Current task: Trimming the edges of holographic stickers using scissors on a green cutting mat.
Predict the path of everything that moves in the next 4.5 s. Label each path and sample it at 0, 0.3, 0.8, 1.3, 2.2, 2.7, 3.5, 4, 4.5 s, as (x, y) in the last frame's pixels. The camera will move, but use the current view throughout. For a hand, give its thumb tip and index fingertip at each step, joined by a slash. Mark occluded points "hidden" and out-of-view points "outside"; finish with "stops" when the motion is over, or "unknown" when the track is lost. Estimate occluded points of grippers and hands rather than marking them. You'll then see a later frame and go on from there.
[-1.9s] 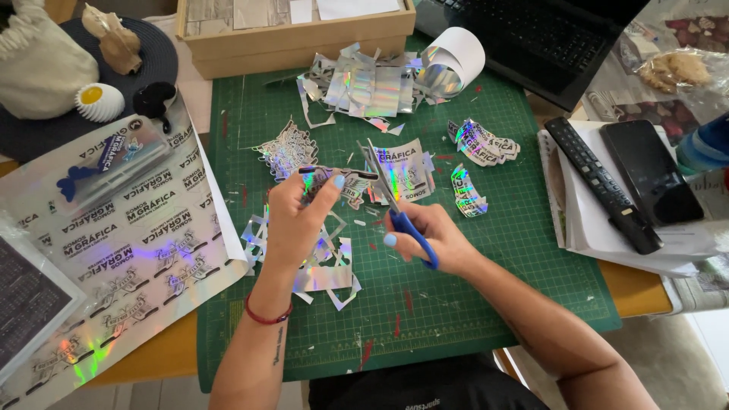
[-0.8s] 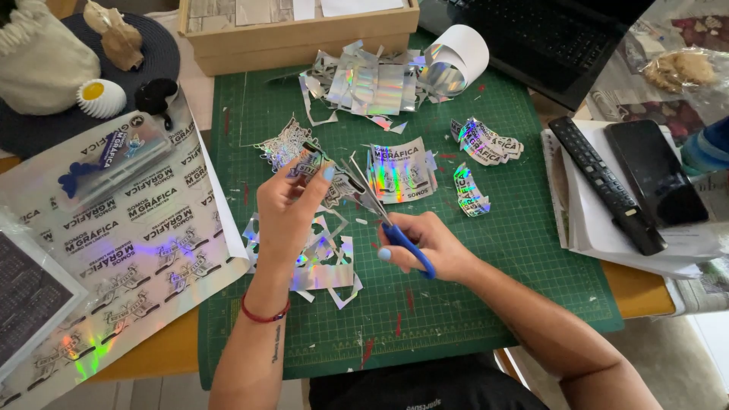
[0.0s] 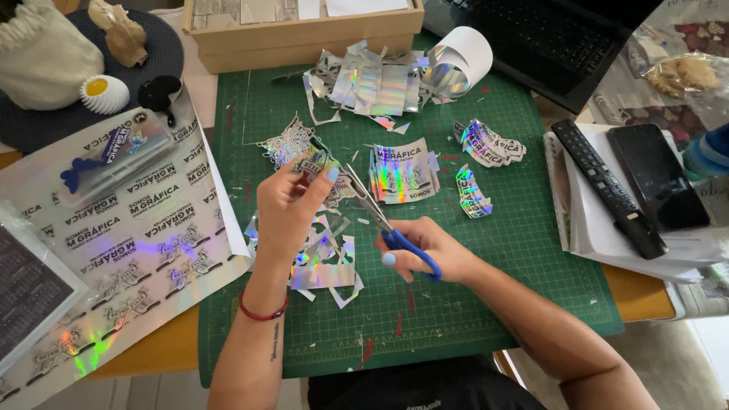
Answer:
blue-handled scissors: (387, 229) (384, 237) (393, 233) (449, 178) (474, 169) (448, 172) (393, 215) stops
holographic bike logo sticker: (330, 178) (334, 180) (322, 184) (349, 183) (408, 185) (380, 161) (388, 171) stops
left hand: (331, 177)/(329, 187) (330, 179)/(329, 192) (325, 176)/(329, 203) (351, 194)/(346, 212) (400, 206)/(396, 229) (365, 186)/(374, 203) (370, 190)/(371, 212) (377, 189)/(377, 217) (379, 186)/(379, 216)
right hand: (378, 259)/(386, 263) (383, 254)/(382, 268) (398, 239)/(397, 267) (444, 202)/(415, 185) (432, 182)/(451, 165) (404, 207)/(415, 181) (378, 256)/(378, 235) (382, 249)/(379, 232) (386, 251)/(385, 237)

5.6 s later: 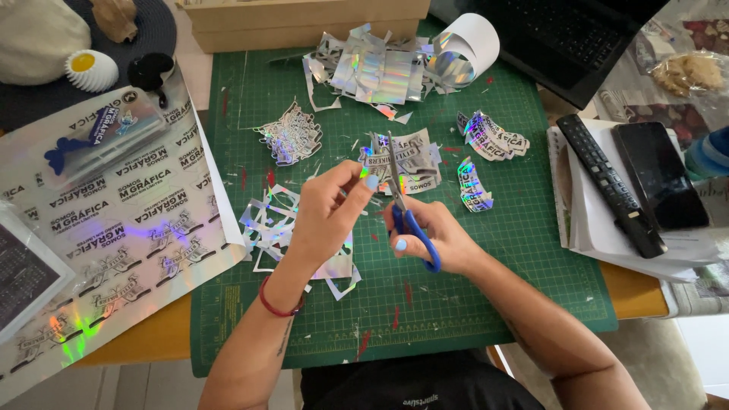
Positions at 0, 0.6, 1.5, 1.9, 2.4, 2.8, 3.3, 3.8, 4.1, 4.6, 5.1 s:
holographic bike logo sticker: (395, 163) (396, 169) (389, 176) (396, 167) (399, 167) (400, 165) (399, 164) (396, 165) (392, 164) (385, 180) (392, 187)
left hand: (370, 182)/(369, 196) (364, 176)/(369, 190) (363, 176)/(362, 196) (373, 182)/(372, 203) (377, 188)/(371, 211) (390, 188)/(387, 213) (391, 187)/(389, 210) (386, 189)/(383, 211) (385, 190)/(380, 211) (374, 179)/(375, 184) (383, 198)/(383, 205)
right hand: (388, 247)/(387, 233) (385, 247)/(379, 233) (386, 255)/(390, 246) (398, 250)/(382, 235) (413, 246)/(382, 229) (410, 244)/(383, 227) (403, 242)/(385, 226) (398, 240)/(387, 228) (395, 240)/(390, 229) (400, 245)/(406, 232) (413, 249)/(403, 243)

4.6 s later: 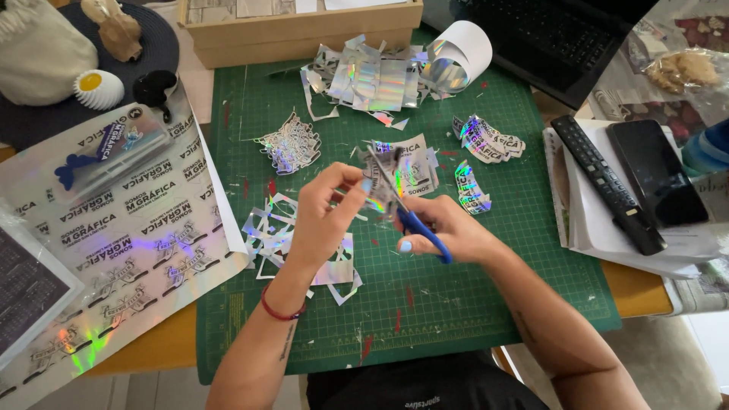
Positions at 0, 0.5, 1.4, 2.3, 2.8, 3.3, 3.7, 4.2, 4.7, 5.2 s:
holographic bike logo sticker: (380, 186) (388, 193) (392, 188) (394, 194) (393, 193) (391, 192) (391, 190) (393, 190) (394, 189) (401, 186)
left hand: (370, 185)/(371, 190) (379, 203)/(380, 210) (394, 200)/(392, 212) (376, 187)/(370, 197) (374, 186)/(370, 199) (371, 187)/(370, 197) (378, 192)/(375, 203) (374, 184)/(376, 188) (380, 190)/(382, 201) (386, 193)/(388, 206)
right hand: (398, 248)/(404, 236) (409, 252)/(401, 247) (394, 248)/(382, 241) (397, 250)/(380, 239) (391, 251)/(386, 246) (387, 250)/(390, 249) (390, 252)/(395, 250) (398, 251)/(404, 254) (399, 246)/(391, 242) (388, 243)/(386, 240)

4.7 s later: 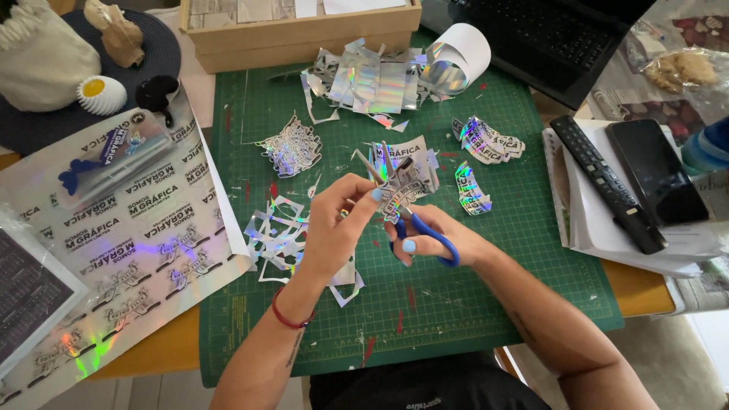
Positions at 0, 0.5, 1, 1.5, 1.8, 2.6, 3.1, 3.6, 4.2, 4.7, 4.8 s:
holographic bike logo sticker: (394, 191) (401, 188) (401, 187) (396, 190) (391, 193) (387, 201) stops
left hand: (380, 192)/(382, 203) (386, 196)/(388, 208) (386, 196)/(389, 205) (380, 195)/(382, 203) (377, 191)/(380, 199) (373, 196)/(375, 205) (358, 195)/(365, 200) (375, 191)/(379, 198) stops
right hand: (400, 248)/(391, 244) (389, 245)/(387, 243) (387, 243)/(390, 241) (387, 243)/(392, 242) (385, 243)/(392, 242) (383, 248)/(391, 249) (382, 251)/(388, 250) (381, 248)/(386, 247) (376, 252)/(384, 257) stops

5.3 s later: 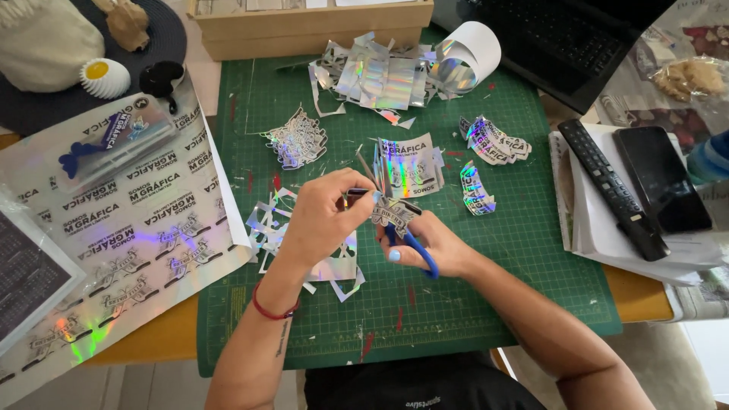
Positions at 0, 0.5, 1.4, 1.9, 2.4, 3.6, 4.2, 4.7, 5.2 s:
blue-handled scissors: (393, 218) (393, 219) (388, 224) (385, 229) (385, 228) (393, 223) (377, 233) stops
holographic bike logo sticker: (390, 211) (388, 210) (373, 217) (365, 220) (366, 218) (379, 214) (343, 204) (342, 205) (350, 218)
left hand: (375, 195)/(377, 204) (372, 194)/(375, 203) (359, 204)/(363, 208) (351, 204)/(348, 209) (344, 205)/(338, 212) (358, 193)/(360, 201) (324, 182)/(325, 181) (326, 184)/(327, 187) (341, 195)/(339, 199)
right hand: (381, 255)/(387, 255) (381, 256)/(392, 257) (380, 263)/(391, 258) (382, 271)/(388, 261) (381, 270)/(388, 260) (381, 263)/(386, 250) (374, 268)/(375, 263) (370, 269)/(374, 270) (369, 276)/(376, 260)

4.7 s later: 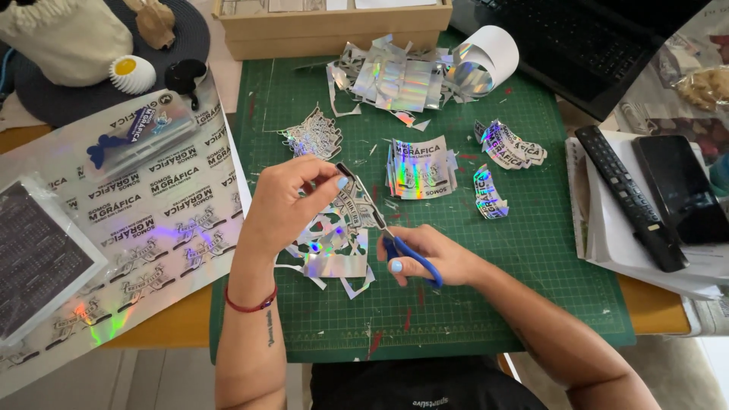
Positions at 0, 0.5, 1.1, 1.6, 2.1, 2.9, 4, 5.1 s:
blue-handled scissors: (388, 232) (391, 231) (405, 215) (401, 225) (401, 224) (401, 224) (409, 222) (417, 224)
holographic bike logo sticker: (357, 202) (364, 215) (375, 208) (375, 211) (378, 212) (378, 211) (396, 205) (409, 206)
left hand: (342, 181)/(343, 184) (355, 192)/(354, 196) (366, 182)/(370, 182) (371, 185)/(375, 182) (377, 188)/(377, 185) (379, 188)/(376, 187) (382, 186)/(382, 190) (391, 190)/(388, 195)
right hand: (382, 265)/(386, 267) (381, 272)/(388, 258) (397, 251)/(389, 242) (385, 267)/(391, 247) (384, 266)/(394, 248) (387, 263)/(398, 247) (394, 252)/(400, 243) (394, 243)/(405, 249)

